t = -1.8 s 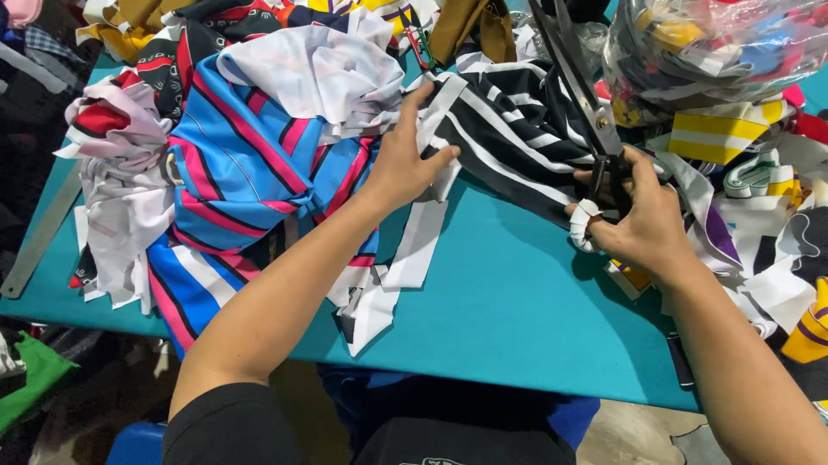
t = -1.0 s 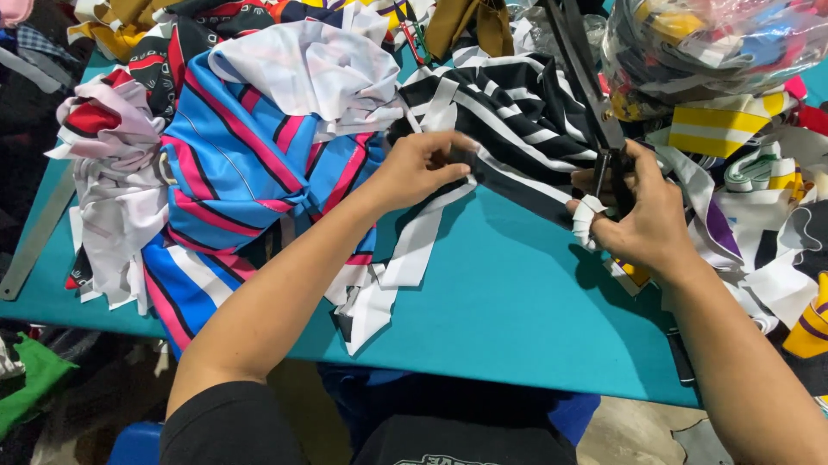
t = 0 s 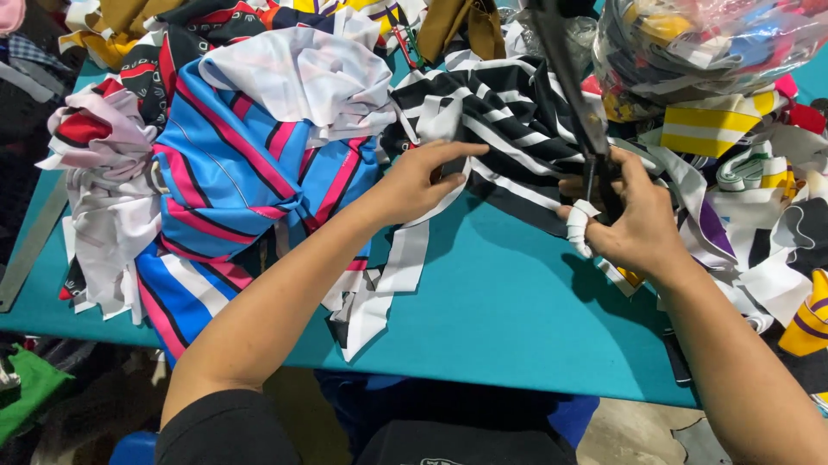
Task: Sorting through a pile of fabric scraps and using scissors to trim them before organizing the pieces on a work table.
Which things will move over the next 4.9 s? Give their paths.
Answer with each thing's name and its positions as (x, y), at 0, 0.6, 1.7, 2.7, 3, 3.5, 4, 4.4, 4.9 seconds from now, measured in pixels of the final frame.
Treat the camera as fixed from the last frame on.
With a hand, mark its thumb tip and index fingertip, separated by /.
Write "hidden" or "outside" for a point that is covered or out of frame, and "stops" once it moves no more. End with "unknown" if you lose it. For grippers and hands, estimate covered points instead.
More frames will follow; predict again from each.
large black scissors: (591, 127) (595, 128) (580, 152) (502, 230) (492, 216) stops
black and white striped fabric: (507, 134) (504, 134) (522, 141) (534, 149) stops
left hand: (460, 176)/(485, 154) (455, 178)/(469, 164) (446, 149)/(463, 131) (457, 168)/(445, 94) (461, 162)/(436, 87) (462, 170)/(440, 90) (462, 170)/(438, 90) (459, 170)/(437, 89) (464, 182)/(441, 93)
right hand: (560, 215)/(591, 149) (559, 211)/(592, 145) (619, 224)/(570, 203) (560, 281)/(518, 282) (543, 278)/(490, 254) (527, 291)/(492, 258) (517, 288)/(492, 262) stops

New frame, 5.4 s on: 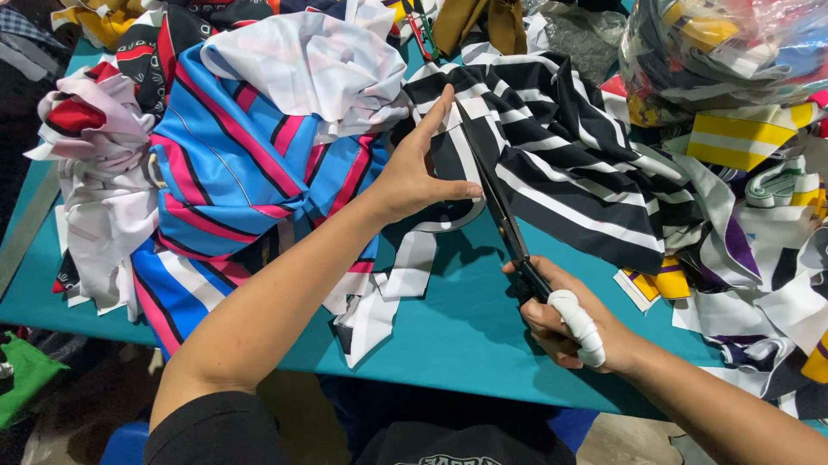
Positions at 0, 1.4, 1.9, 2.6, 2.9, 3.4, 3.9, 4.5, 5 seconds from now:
large black scissors: (506, 230) (504, 231) (510, 228) (488, 215) stops
left hand: (480, 188)/(450, 87) (449, 120)/(452, 124) (460, 130)/(463, 132) (449, 111)/(461, 128) (457, 113)/(467, 131) (455, 118)/(467, 133) (454, 119)/(467, 133) (460, 123)/(474, 137) (464, 124)/(475, 137)
right hand: (526, 307)/(504, 275) (523, 308)/(499, 277) (527, 311)/(500, 272) (501, 292)/(478, 257) (503, 290)/(482, 259) (504, 291)/(482, 262) (498, 295)/(480, 265) (499, 296)/(482, 267) (497, 292)/(488, 262)

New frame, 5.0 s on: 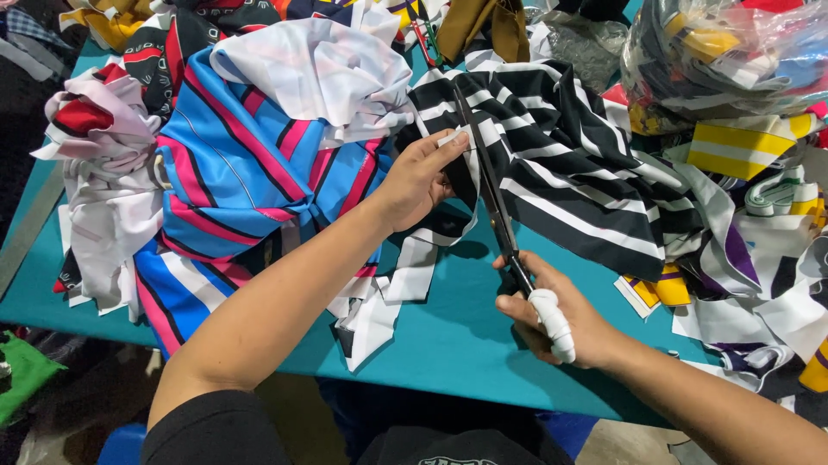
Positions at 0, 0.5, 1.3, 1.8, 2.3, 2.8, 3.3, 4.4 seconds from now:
large black scissors: (498, 220) (578, 187) stops
black and white striped fabric: (558, 156) (577, 142) stops
black and white fabric strip: (420, 247) (422, 253) (421, 257) (416, 261) (412, 283) (571, 265) (549, 254) (538, 210)
left hand: (471, 132)/(481, 144) (502, 210)/(496, 213) (505, 213)/(484, 216) (502, 215)/(486, 213) (531, 230)/(512, 225) (572, 101)/(557, 106) (456, 141)/(492, 143) (485, 171)/(462, 215)
right hand: (501, 298)/(492, 268) (616, 258)/(605, 173) (689, 220)/(708, 163) (602, 218)/(598, 189) (533, 260)/(545, 194) (560, 248)/(551, 254) (560, 236)/(555, 224) (588, 225)/(573, 217)

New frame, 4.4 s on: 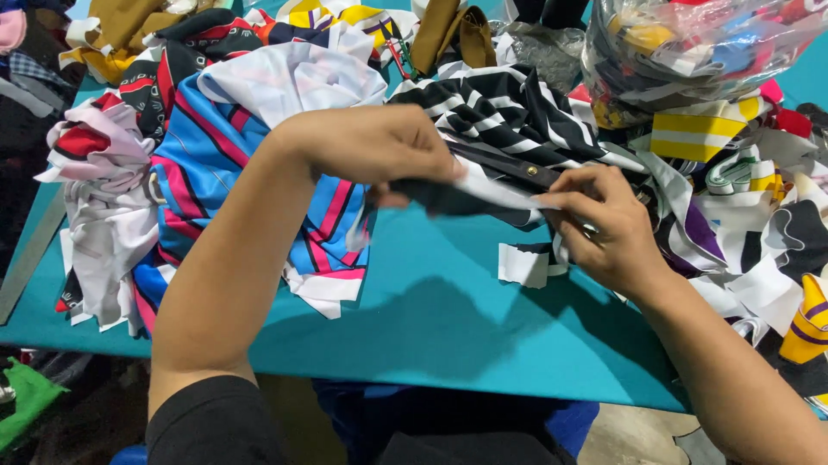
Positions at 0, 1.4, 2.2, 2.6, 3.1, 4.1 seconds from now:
black and white fabric strip: (505, 200) (587, 198) (491, 229) (519, 253) (492, 232) (503, 239)
left hand: (448, 165)/(431, 207) (573, 186)/(613, 138) (392, 240)/(419, 180) (515, 277)/(530, 224) (464, 234)/(480, 229) (492, 232)/(510, 220)
right hand: (556, 213)/(541, 207) (556, 233)/(539, 251) (529, 237)/(533, 249) (525, 270)/(509, 260) (526, 244)/(522, 244) (528, 237)/(514, 231)

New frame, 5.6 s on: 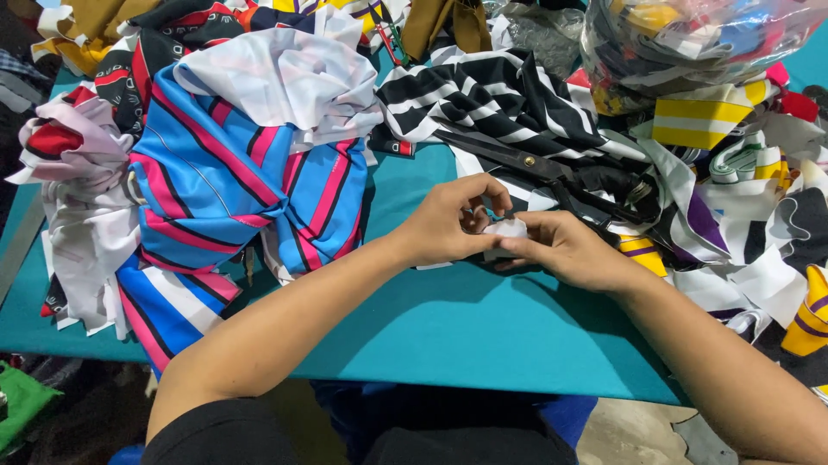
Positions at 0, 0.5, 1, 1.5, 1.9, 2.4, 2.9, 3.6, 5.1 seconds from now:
black and white fabric strip: (502, 238) (513, 204) (503, 203) (513, 232) (505, 268) (501, 271) (487, 274) (457, 275) (462, 277)
left hand: (507, 236)/(507, 208) (492, 208)/(495, 190) (391, 233)/(386, 237) (396, 226)/(384, 233) (396, 265)/(398, 232) (397, 271)/(405, 241) (413, 274)/(415, 260) (423, 284)/(435, 238) (427, 266)/(429, 259)
right hand: (497, 243)/(481, 241) (590, 170)/(579, 159) (610, 155)/(608, 134) (644, 229)/(639, 220) (617, 275)/(617, 254) (617, 271)/(607, 262) (567, 254)/(554, 228) (569, 271)/(574, 208) (502, 270)/(495, 259)

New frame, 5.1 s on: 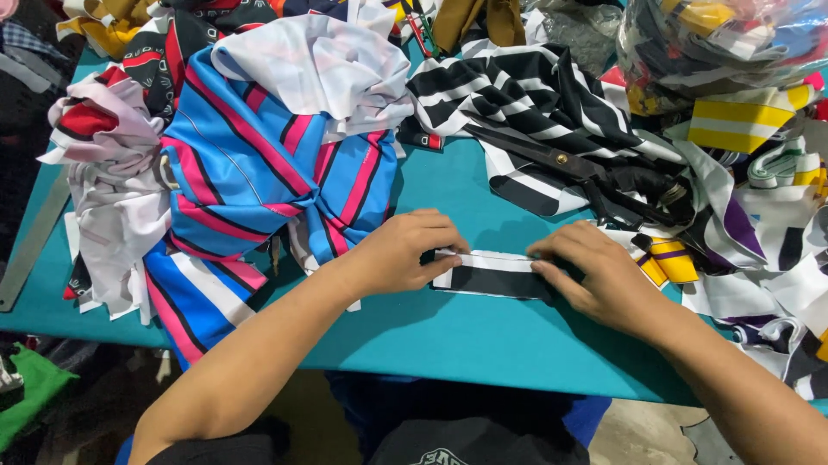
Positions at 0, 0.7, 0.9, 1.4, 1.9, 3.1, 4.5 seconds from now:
black and white fabric strip: (494, 275) (517, 276) (514, 276) (502, 279) (499, 284) (514, 281) (515, 283)
left hand: (459, 262)/(461, 256) (500, 292)/(510, 263) (500, 284)/(508, 259) (483, 266)/(484, 258) (476, 272)/(483, 262) (478, 283)/(478, 268) (474, 282)/(483, 276)
right hand: (535, 269)/(527, 258) (536, 280)/(532, 255) (536, 269)/(531, 257) (544, 264)/(539, 257) (553, 265)/(545, 261) (561, 259)/(558, 246) (559, 265)/(575, 273)

